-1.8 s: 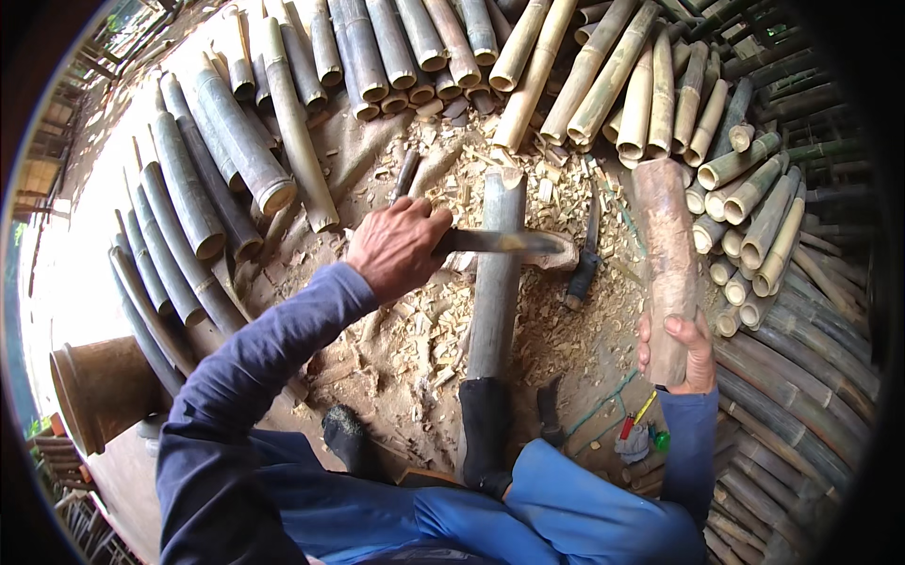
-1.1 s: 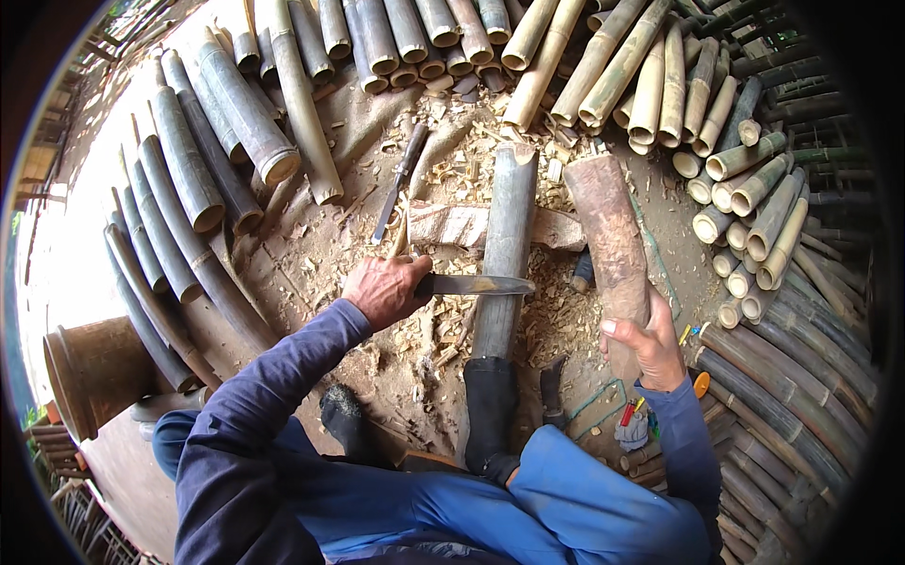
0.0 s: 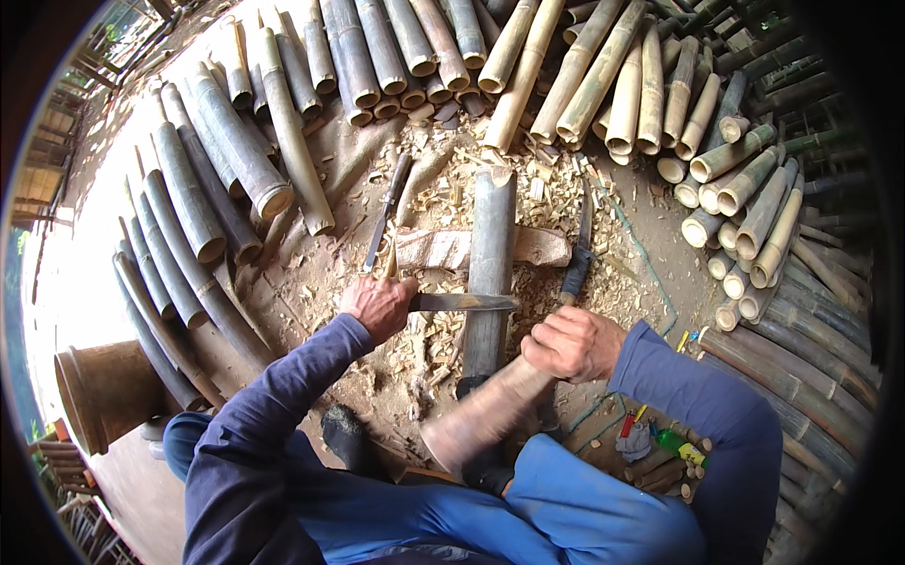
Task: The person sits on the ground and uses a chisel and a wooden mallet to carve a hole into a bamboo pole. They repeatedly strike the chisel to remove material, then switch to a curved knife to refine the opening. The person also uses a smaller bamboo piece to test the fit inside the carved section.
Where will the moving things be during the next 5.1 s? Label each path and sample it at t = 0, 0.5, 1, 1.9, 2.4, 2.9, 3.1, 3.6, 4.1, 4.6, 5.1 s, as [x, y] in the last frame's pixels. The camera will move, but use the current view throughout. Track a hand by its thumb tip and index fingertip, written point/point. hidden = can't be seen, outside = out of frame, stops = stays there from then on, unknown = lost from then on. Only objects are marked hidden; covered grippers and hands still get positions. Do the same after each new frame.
wooden log mallet: [492, 410] [499, 329] [507, 329] [671, 212] [597, 231] [542, 189] [509, 239] [511, 191] [563, 204] [532, 261] [513, 317]
long straight knife with black handle: [438, 302] [436, 297] [437, 295] [440, 221] [455, 250] [446, 248] [446, 250] [446, 252] [437, 269] [434, 298] [436, 296]
left hand: [402, 296]/[403, 294] [405, 295]/[405, 293] [407, 292]/[412, 284] [435, 239]/[421, 235] [442, 256]/[411, 255] [435, 261]/[407, 254] [441, 262]/[412, 251] [437, 262]/[406, 255] [430, 276]/[402, 268] [409, 296]/[401, 292] [406, 292]/[402, 289]
right hand: [550, 351]/[532, 344] [568, 312]/[554, 297] [562, 298]/[555, 282] [641, 286]/[645, 249] [591, 307]/[600, 258] [560, 262]/[581, 215] [539, 288]/[555, 250] [533, 250]/[548, 208] [564, 279]/[564, 228] [553, 319]/[568, 272] [564, 308]/[555, 282]

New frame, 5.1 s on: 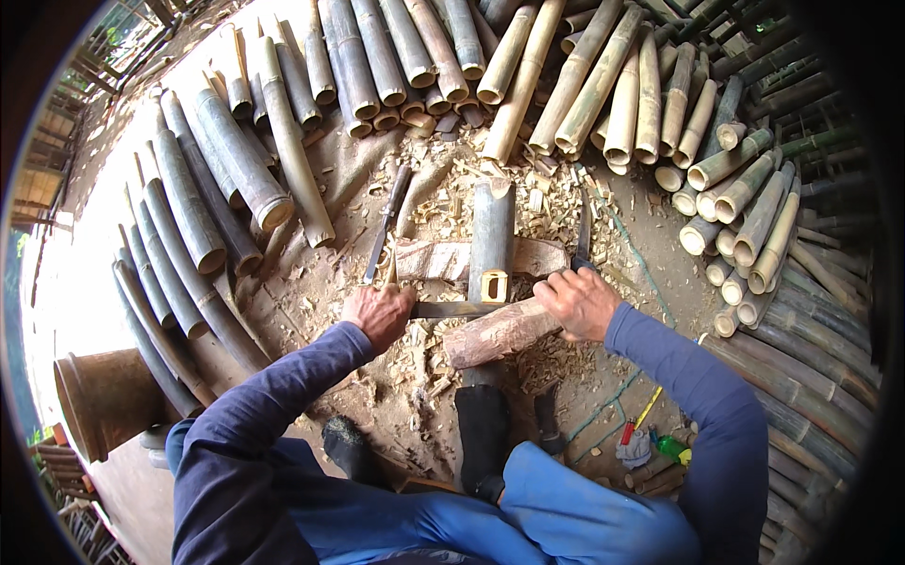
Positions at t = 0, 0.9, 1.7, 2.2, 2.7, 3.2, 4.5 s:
wooden log mallet: [509, 329] [480, 350] [584, 227] [508, 253] [506, 222] [555, 270] [505, 316]
long straight knife with black handle: [433, 309] [431, 302] [431, 270] [422, 263] [426, 270] [442, 277] [415, 301]
left hand: [402, 306]/[399, 303] [399, 299]/[396, 294] [423, 273]/[394, 268] [415, 276]/[394, 267] [413, 279]/[391, 270] [440, 286]/[414, 288] [387, 301]/[385, 295]
right hand: [559, 318]/[550, 293] [545, 323]/[528, 303] [582, 291]/[589, 240] [536, 305]/[556, 237] [520, 280]/[543, 213] [570, 312]/[568, 264] [553, 327]/[531, 285]

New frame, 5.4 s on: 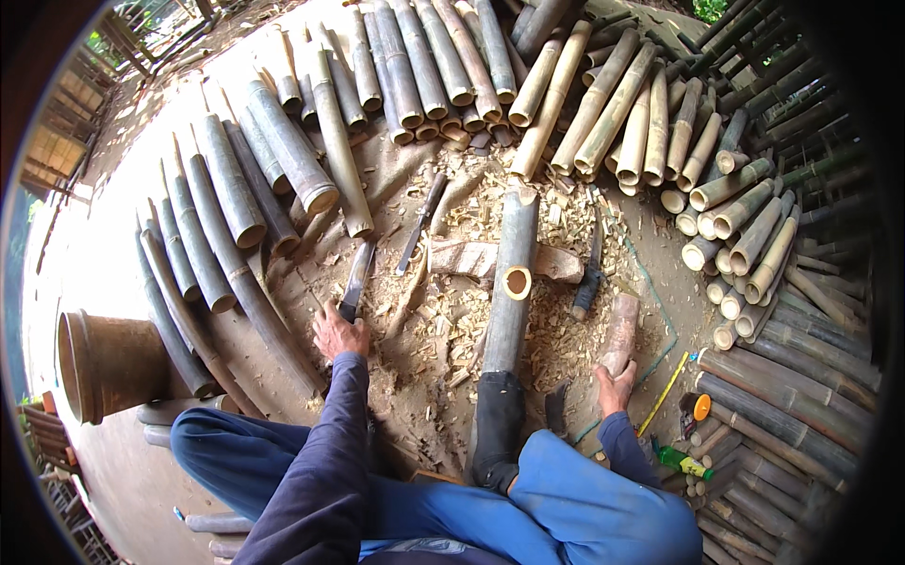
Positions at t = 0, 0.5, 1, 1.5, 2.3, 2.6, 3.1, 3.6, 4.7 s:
curved knife with black wrapped handle: [556, 411] [564, 404] [572, 397] [553, 401] [557, 387] [555, 390] [557, 389] [545, 384] [539, 250]
small bamboo piece: hidden hidden hidden hidden [446, 131] [419, 132] hidden hidden hidden
left hand: [356, 320]/[333, 303] [389, 277]/[391, 275] [429, 267]/[415, 254] [482, 157]/[435, 131] [466, 145]/[456, 134] [422, 136]/[421, 127] [49, 340]/[50, 352] [63, 350]/[59, 371] [575, 275]/[565, 213]
right hand: [597, 365]/[634, 359] [539, 420]/[545, 412] [568, 387]/[570, 385] [544, 390]/[550, 382] [546, 381]/[552, 376] [547, 383]/[551, 378] [557, 369]/[562, 365] [547, 362]/[551, 363] [553, 276]/[549, 261]

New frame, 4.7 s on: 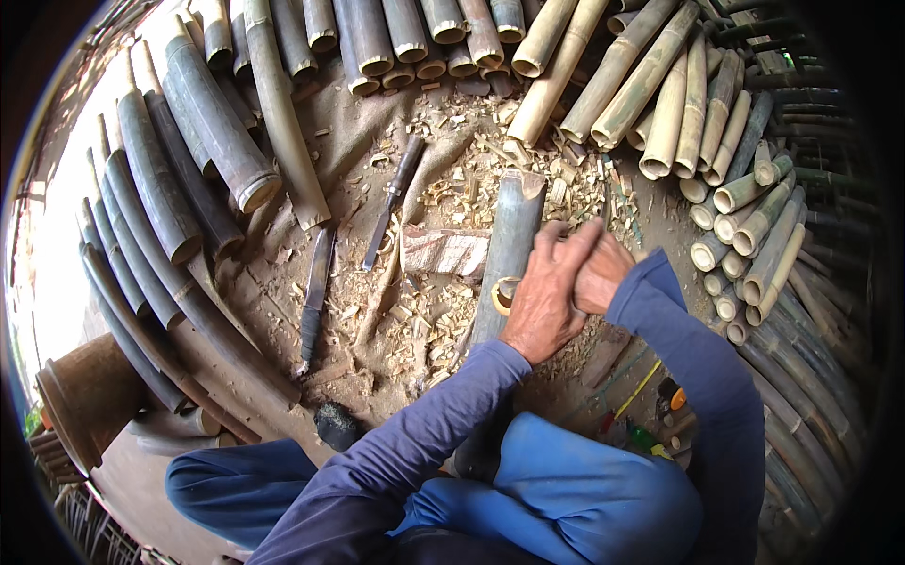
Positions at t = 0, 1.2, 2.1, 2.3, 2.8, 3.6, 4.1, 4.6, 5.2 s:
curved knife with black wrapped handle: [552, 282] [471, 350] [457, 340] [446, 360] [467, 372] [446, 338] [442, 347] [467, 321] [475, 360]
left hand: [586, 296]/[588, 222] [421, 360]/[417, 350] [416, 373]/[403, 353] [421, 398]/[410, 377] [455, 408]/[433, 388] [424, 375]/[405, 358] [429, 390]/[411, 366] [432, 313]/[422, 311] [432, 392]/[423, 379]
right hand: [556, 279]/[554, 259] [495, 326]/[466, 336] [499, 304]/[482, 306] [477, 316]/[462, 324] [498, 330]/[487, 335] [479, 303]/[464, 307] [464, 315]/[450, 316] [483, 311]/[462, 306] [501, 327]/[483, 339]

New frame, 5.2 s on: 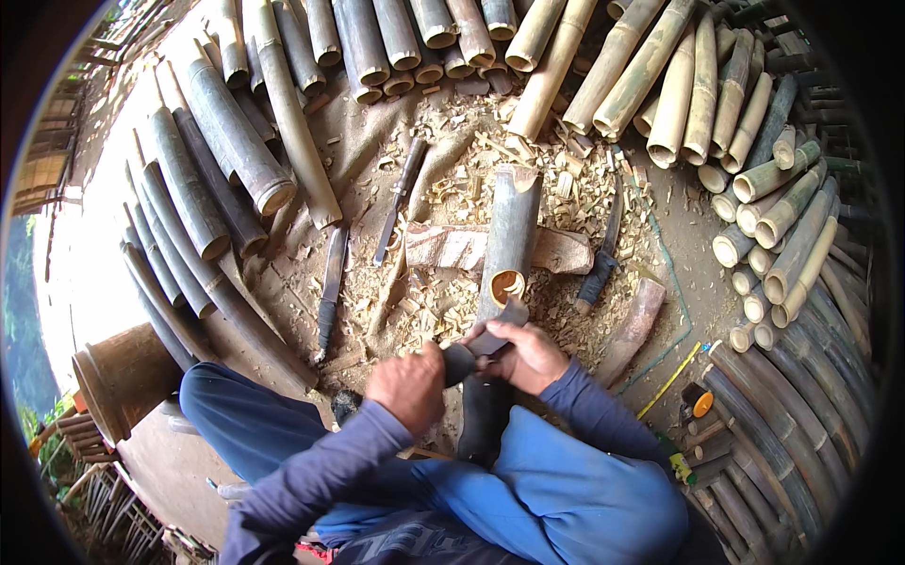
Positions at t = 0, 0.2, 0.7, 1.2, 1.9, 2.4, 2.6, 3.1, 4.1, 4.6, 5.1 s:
curved knife with black wrapped handle: [470, 353] [454, 342] [490, 374] [496, 290] [472, 321] [553, 292] [549, 288] [539, 279] [542, 317] [498, 327] [458, 338]
left hand: [428, 382]/[420, 370] [405, 367]/[399, 351] [492, 420]/[475, 395] [454, 284]/[448, 286] [435, 352]/[422, 339] [587, 309]/[629, 263] [574, 260]/[519, 194] [584, 293]/[614, 227] [593, 334]/[589, 254] [518, 379]/[565, 327] [404, 356]/[399, 347]
right hand: [496, 321]/[477, 333] [484, 326]/[458, 331] [499, 340]/[491, 351] [502, 283]/[490, 281] [484, 315]/[462, 308] [573, 291]/[580, 272] [533, 248]/[532, 235] [568, 268]/[578, 247] [566, 313]/[566, 292] [493, 332]/[475, 334] [485, 317]/[455, 328]

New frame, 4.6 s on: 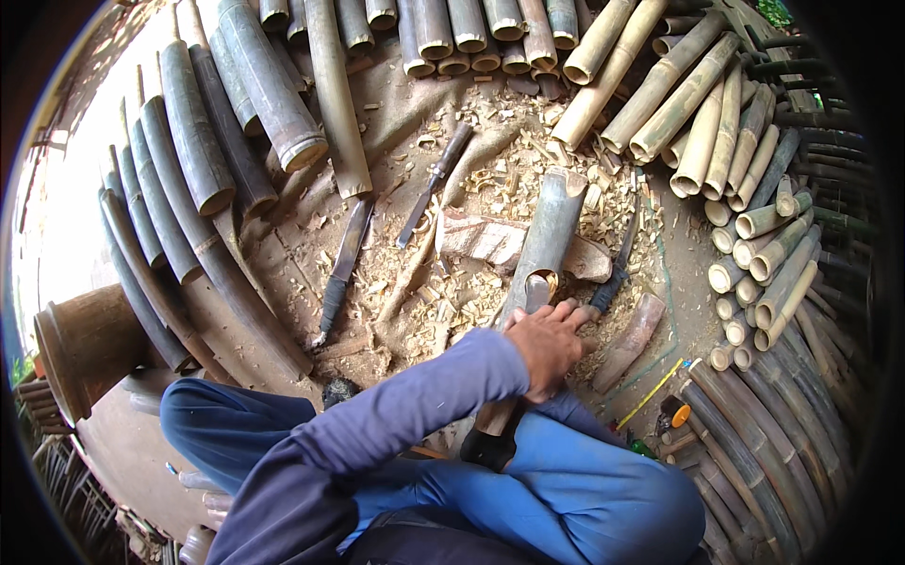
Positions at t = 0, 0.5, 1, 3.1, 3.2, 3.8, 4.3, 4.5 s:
curved knife with black wrapped handle: [532, 325] [502, 331] [526, 368] [514, 303] [512, 318] [569, 286] [583, 310] [575, 282]
left hand: [545, 378]/[594, 332] [455, 345]/[452, 334] [518, 416]/[497, 399] [497, 318]/[481, 316] [493, 338]/[474, 330] [605, 303]/[656, 248] [600, 344]/[653, 321] [623, 302]/[665, 250]
right hand: [529, 330]/[507, 330] [521, 314]/[493, 321] [530, 333]/[521, 342] [517, 305]/[495, 304] [510, 315]/[486, 316] [596, 281]/[605, 267] [585, 294]/[599, 276] [604, 274]/[615, 256]

